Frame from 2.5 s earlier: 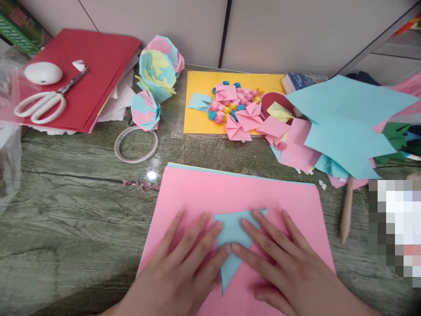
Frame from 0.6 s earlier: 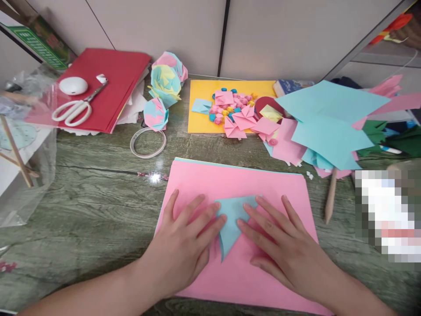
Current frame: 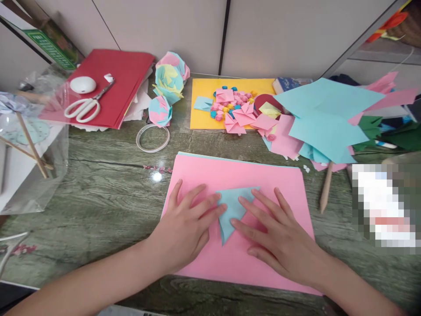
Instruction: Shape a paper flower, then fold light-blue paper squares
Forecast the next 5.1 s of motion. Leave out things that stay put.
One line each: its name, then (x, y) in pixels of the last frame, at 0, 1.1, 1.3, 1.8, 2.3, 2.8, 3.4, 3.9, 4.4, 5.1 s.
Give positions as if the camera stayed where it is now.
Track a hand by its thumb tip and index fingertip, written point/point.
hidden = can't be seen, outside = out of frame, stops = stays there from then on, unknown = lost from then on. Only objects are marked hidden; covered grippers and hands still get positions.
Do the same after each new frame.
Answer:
left hand: (213, 226)/(228, 210) (230, 242)/(228, 209) (231, 246)/(229, 209) (226, 245)/(238, 216) (225, 245)/(237, 216) (226, 244)/(240, 216) (226, 245)/(239, 218) (231, 268)/(244, 241) (220, 236)/(232, 229) (224, 244)/(234, 233)
right hand: (248, 245)/(233, 224) (250, 266)/(231, 241) (250, 254)/(233, 233) unknown

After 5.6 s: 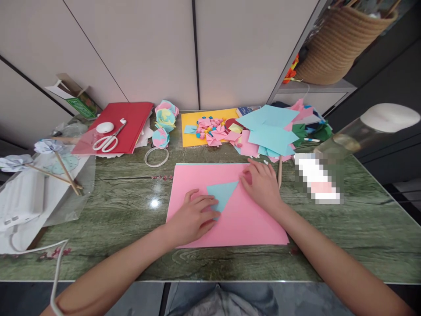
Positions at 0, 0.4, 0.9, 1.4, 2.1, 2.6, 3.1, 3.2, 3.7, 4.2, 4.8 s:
light-blue folded paper square: (221, 194) (218, 193) (215, 192) (215, 193) (214, 213) (212, 209) (215, 213) (216, 215) (227, 207) (224, 203) (223, 205)
left hand: (215, 222)/(221, 218) (210, 218)/(218, 208) (209, 212)/(218, 202) (208, 214)/(221, 204) (209, 201)/(206, 201) (201, 196)/(201, 193) (205, 200)/(205, 198) (208, 203)/(208, 200) (192, 188)/(194, 184) (207, 206)/(210, 187) (209, 209)/(212, 195)
right hand: (244, 177)/(245, 174) (244, 178)/(241, 174) (223, 208)/(218, 204) (226, 208)/(219, 207) (238, 202)/(239, 207) (244, 197)/(247, 201) (229, 203)/(225, 196) (229, 203)/(228, 201) (239, 194)/(238, 191) (237, 191)/(235, 191) (235, 192)/(233, 193)

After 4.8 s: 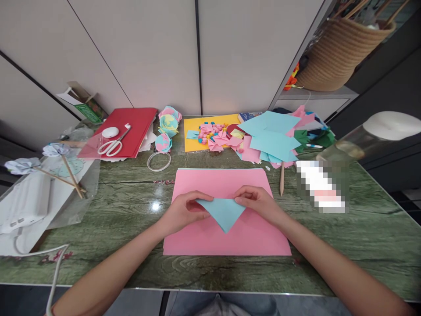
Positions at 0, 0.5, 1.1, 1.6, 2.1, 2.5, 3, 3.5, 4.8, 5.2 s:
light-blue folded paper square: (224, 212) (223, 207) (225, 213) (226, 217) (222, 212) (224, 215) (225, 215) (237, 214) (229, 208) (224, 205)
left hand: (211, 215)/(213, 201) (210, 212)/(211, 199) (213, 215)/(215, 207) (212, 226)/(222, 210) (212, 212)/(212, 206) (210, 212)/(215, 208) (202, 215)/(214, 215) (231, 232)/(240, 202) (226, 202)/(236, 199) (217, 237)/(225, 215)
right hand: (236, 199)/(235, 200) (237, 210)/(229, 194) (234, 202)/(232, 198) (234, 208)/(229, 191) (234, 203)/(230, 191) (235, 204)/(232, 204) (237, 203)/(235, 206) (239, 202)/(233, 200) (231, 238)/(223, 221) (233, 233)/(225, 216)

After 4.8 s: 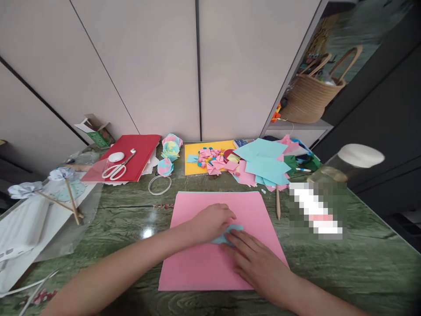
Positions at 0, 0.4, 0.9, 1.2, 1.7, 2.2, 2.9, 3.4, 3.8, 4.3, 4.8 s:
left hand: (226, 227)/(235, 224) (218, 268)/(225, 242) (217, 271)/(224, 247) stops
right hand: (232, 269)/(223, 249) (234, 263)/(225, 243) (240, 261)/(227, 241) stops

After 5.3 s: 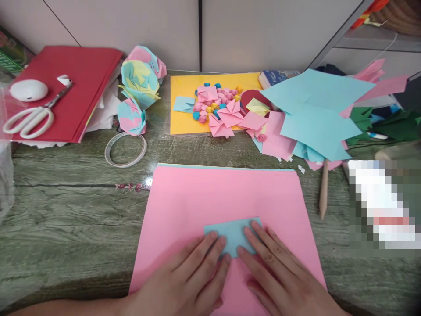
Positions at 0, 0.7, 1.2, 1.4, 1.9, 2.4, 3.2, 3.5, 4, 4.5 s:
light-blue folded paper square: (234, 236) (233, 236) (233, 237) (234, 237) (234, 237) (234, 237) (238, 241) (240, 243) (241, 245) (239, 241)
left hand: (219, 297)/(229, 260) (218, 301)/(229, 261) (216, 300)/(229, 263) (216, 298)/(230, 264) (216, 295)/(230, 265) (218, 294)/(229, 261) (223, 290)/(238, 254) (220, 285)/(237, 255) (224, 302)/(245, 265) (221, 305)/(240, 268)
right hand: (253, 275)/(238, 253) (253, 274)/(239, 251) (253, 276)/(238, 252) (253, 275)/(239, 251) (253, 274)/(238, 251) (253, 276)/(240, 253) (259, 280)/(243, 254) (272, 294)/(250, 272) (273, 294)/(249, 275) (260, 288)/(242, 264)

